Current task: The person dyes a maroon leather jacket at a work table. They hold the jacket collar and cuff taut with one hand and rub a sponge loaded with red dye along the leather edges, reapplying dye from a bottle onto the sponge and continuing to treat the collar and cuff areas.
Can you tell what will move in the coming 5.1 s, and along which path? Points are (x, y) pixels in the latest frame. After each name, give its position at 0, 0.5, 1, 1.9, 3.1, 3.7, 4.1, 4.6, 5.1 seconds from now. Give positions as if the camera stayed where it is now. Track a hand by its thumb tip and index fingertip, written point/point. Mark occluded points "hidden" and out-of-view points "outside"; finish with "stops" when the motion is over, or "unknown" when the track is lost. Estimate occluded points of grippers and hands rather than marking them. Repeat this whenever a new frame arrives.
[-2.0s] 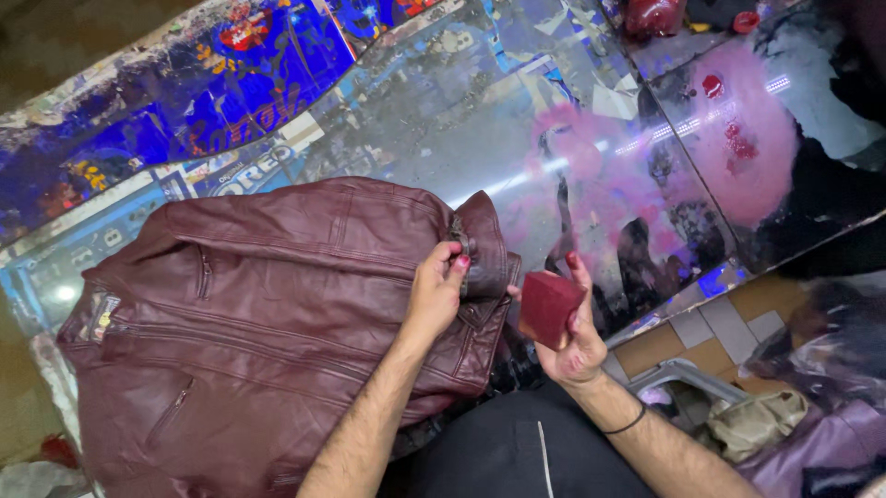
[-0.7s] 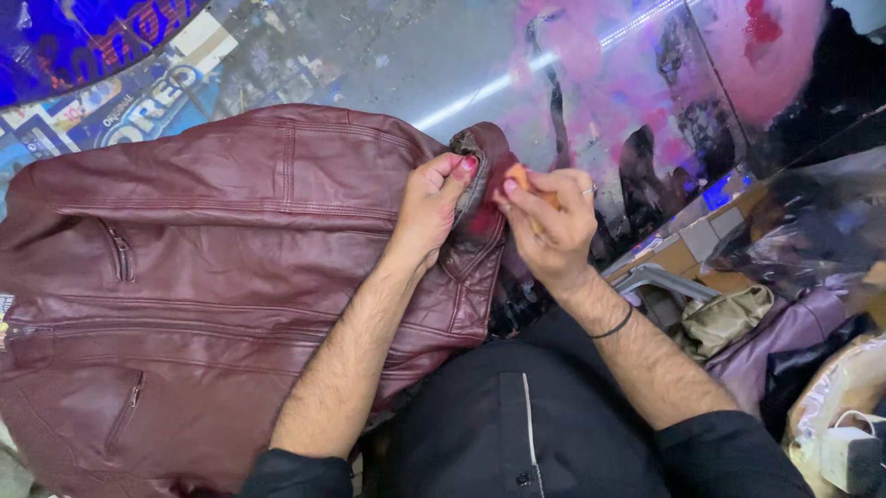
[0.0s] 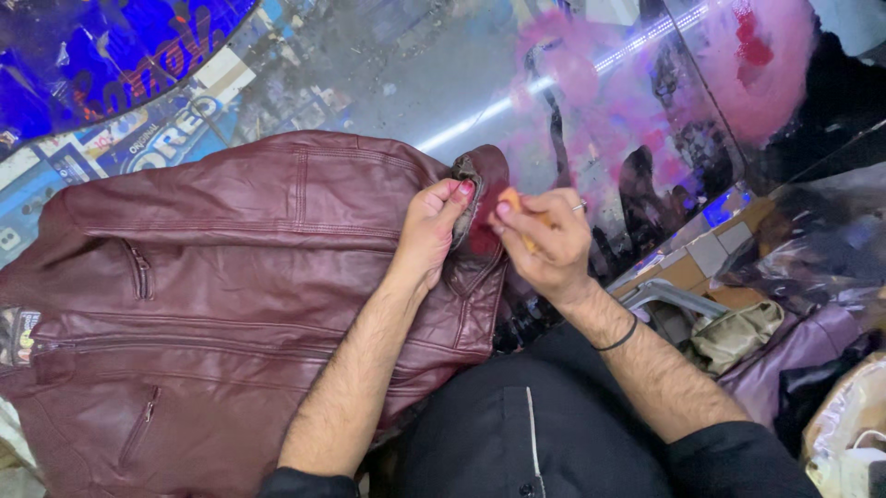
maroon leather jacket: (233, 307) (234, 305) (232, 307) (234, 300) (234, 299) (275, 306) (290, 298) (304, 287) (297, 295)
red-dyed orange sponge: (505, 208) (496, 185) (506, 188) (511, 176) (524, 223) (639, 192) (618, 159) (617, 158) (582, 134)
left hand: (466, 185)/(478, 196) (456, 183)/(468, 191) (464, 163)/(478, 174) (444, 177)/(458, 184) (458, 176)/(459, 184) (542, 126)/(537, 126) (522, 150)/(522, 134) (552, 170)/(534, 170) (509, 120)/(505, 141)
right hand: (496, 221)/(501, 208) (492, 204)/(496, 183) (501, 209)/(507, 188) (502, 197)/(504, 176) (532, 245)/(530, 230) (656, 199)/(663, 171) (622, 178)/(632, 149) (623, 172)/(630, 143) (584, 158)/(595, 132)

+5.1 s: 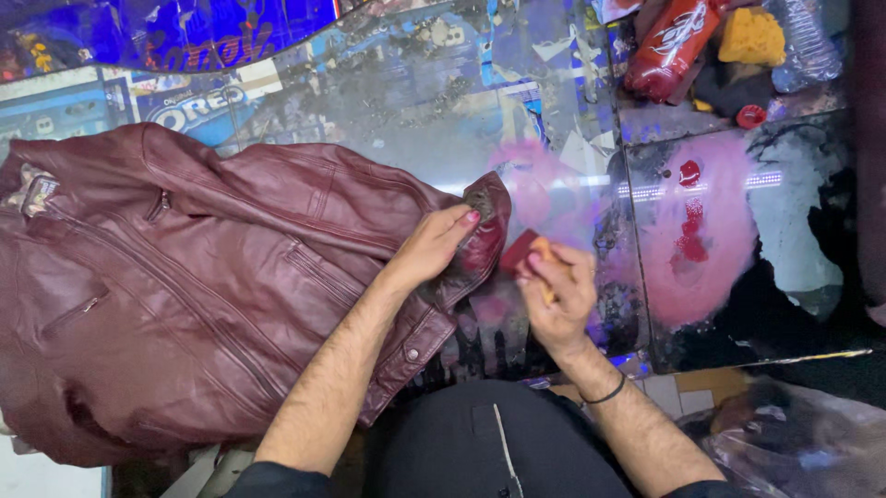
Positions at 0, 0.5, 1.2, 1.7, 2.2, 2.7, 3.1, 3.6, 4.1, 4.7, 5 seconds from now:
maroon leather jacket: (228, 277) (228, 279) (225, 278) (223, 275) (226, 270) (226, 271) (229, 265) (231, 261) (229, 262) (224, 261) (222, 258)
red-dyed orange sponge: (526, 255) (482, 274) (502, 224) (507, 237) (505, 273) (539, 280) (501, 282) (515, 271) (527, 271) (484, 262) (500, 252)
left hand: (476, 214)/(472, 228) (448, 224)/(463, 233) (434, 230)/(451, 228) (445, 223)/(464, 226) (487, 224)/(483, 237) (518, 226)/(508, 231) (511, 230)/(510, 221) (516, 225)/(510, 219) (515, 214)/(499, 220) (509, 215)/(502, 236) (508, 214)/(502, 237)
right hand: (523, 274)/(534, 258) (482, 290)/(473, 280) (498, 236)/(503, 222) (492, 249)/(494, 240) (494, 286)/(493, 278) (531, 297)/(537, 285) (494, 294)/(497, 289) (499, 275)/(501, 272) (522, 284)/(528, 272) (476, 271)/(474, 267) (488, 257)/(494, 253)

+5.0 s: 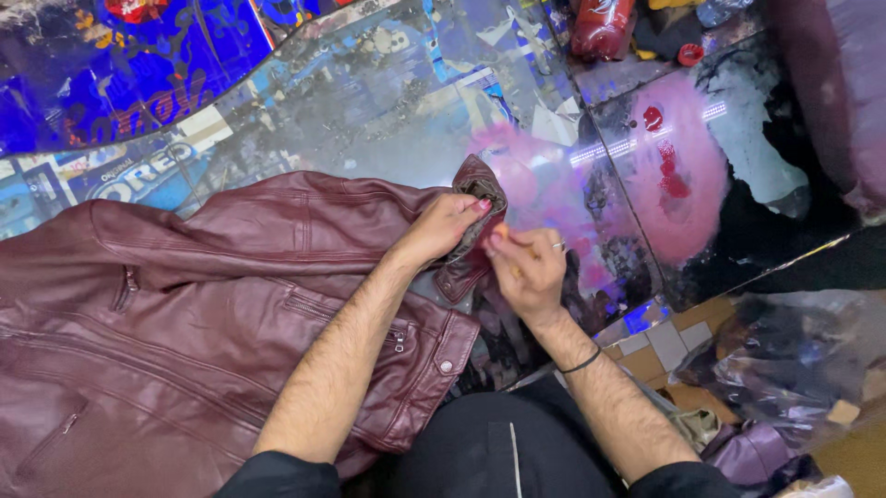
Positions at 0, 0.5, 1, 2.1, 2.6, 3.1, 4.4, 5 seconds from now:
maroon leather jacket: (208, 325) (204, 324) (204, 320) (243, 309) (209, 324) (208, 319) (201, 337) (200, 337)
red-dyed orange sponge: (496, 239) (491, 256) (588, 214) (678, 165) (690, 211) (684, 219) (482, 277) (490, 282)
left hand: (489, 202)/(488, 226) (476, 205)/(476, 227) (478, 209)/(476, 226) (478, 265)/(485, 240) (497, 239)/(505, 217) (469, 228)/(458, 221) (464, 236)/(471, 247) (467, 237)/(473, 252)
right hand: (485, 247)/(492, 241) (485, 269)/(494, 259) (579, 224)/(594, 211) (670, 162)/(679, 150) (676, 213)/(685, 208) (673, 223)/(679, 218) (468, 290)/(472, 278) (477, 294)/(482, 283)

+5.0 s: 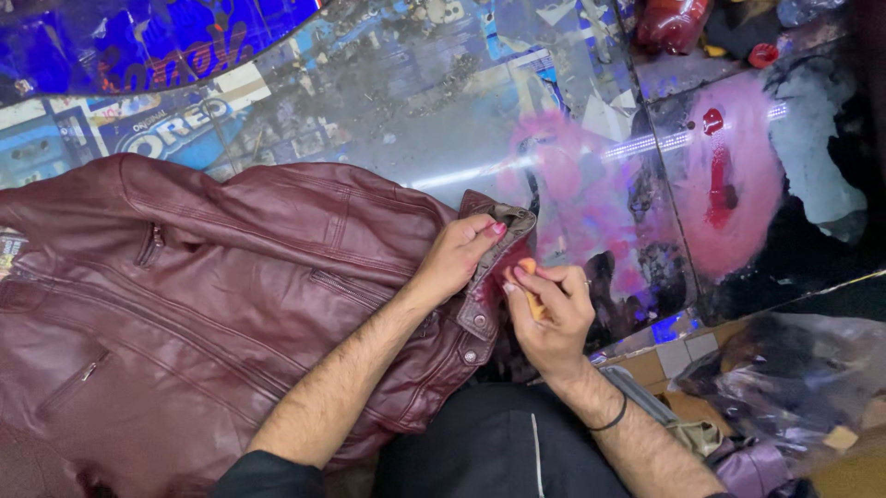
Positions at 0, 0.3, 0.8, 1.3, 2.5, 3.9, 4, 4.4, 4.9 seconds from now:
red-dyed orange sponge: (525, 275) (518, 269) (527, 256) (479, 296) (559, 281) (556, 302) (554, 291) (547, 310) (554, 298)
left hand: (502, 226)/(505, 242) (499, 227)/(503, 244) (492, 225)/(497, 242) (484, 225)/(497, 235) (470, 291)/(498, 277) (457, 300)/(540, 274) (462, 300)/(544, 277) (471, 304)/(550, 284) (472, 306)/(555, 283)
right hand: (509, 287)/(516, 275) (503, 275)/(511, 265) (513, 266)/(522, 255) (470, 308)/(479, 302) (554, 295)/(568, 280) (548, 303)/(560, 291) (541, 300)/(552, 288) (532, 311)/(542, 297) (544, 309)/(551, 295)

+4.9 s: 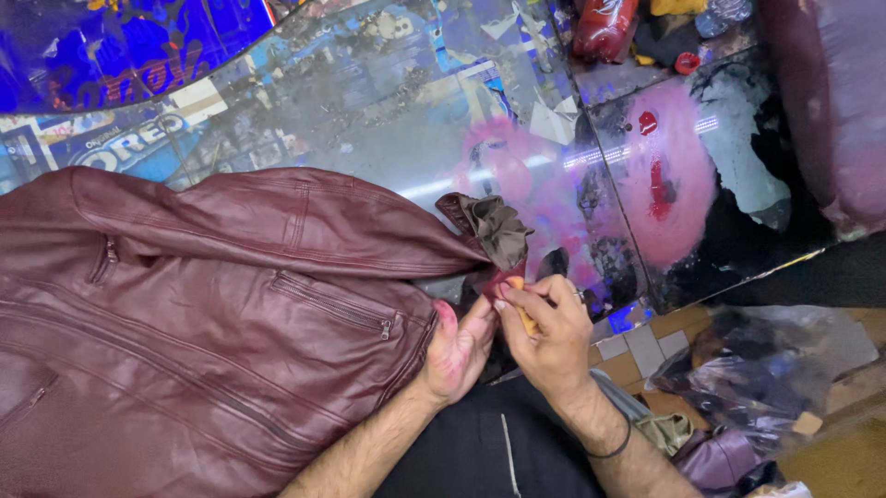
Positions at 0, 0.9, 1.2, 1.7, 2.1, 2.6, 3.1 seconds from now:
red-dyed orange sponge: (512, 293) (530, 291) (535, 281) (570, 277) (565, 273) (542, 260) (539, 259)
left hand: (433, 304)/(515, 280) (419, 297)/(504, 270) (427, 301)/(503, 266) (426, 303)/(498, 266) (426, 299)/(495, 260) (437, 312)/(498, 266) (446, 309)/(508, 275)
right hand: (503, 304)/(509, 290) (547, 309)/(530, 300) (548, 309)/(536, 297) (573, 300)/(566, 289) (563, 293)/(559, 278) (541, 280)/(540, 266) (537, 276)/(534, 262)

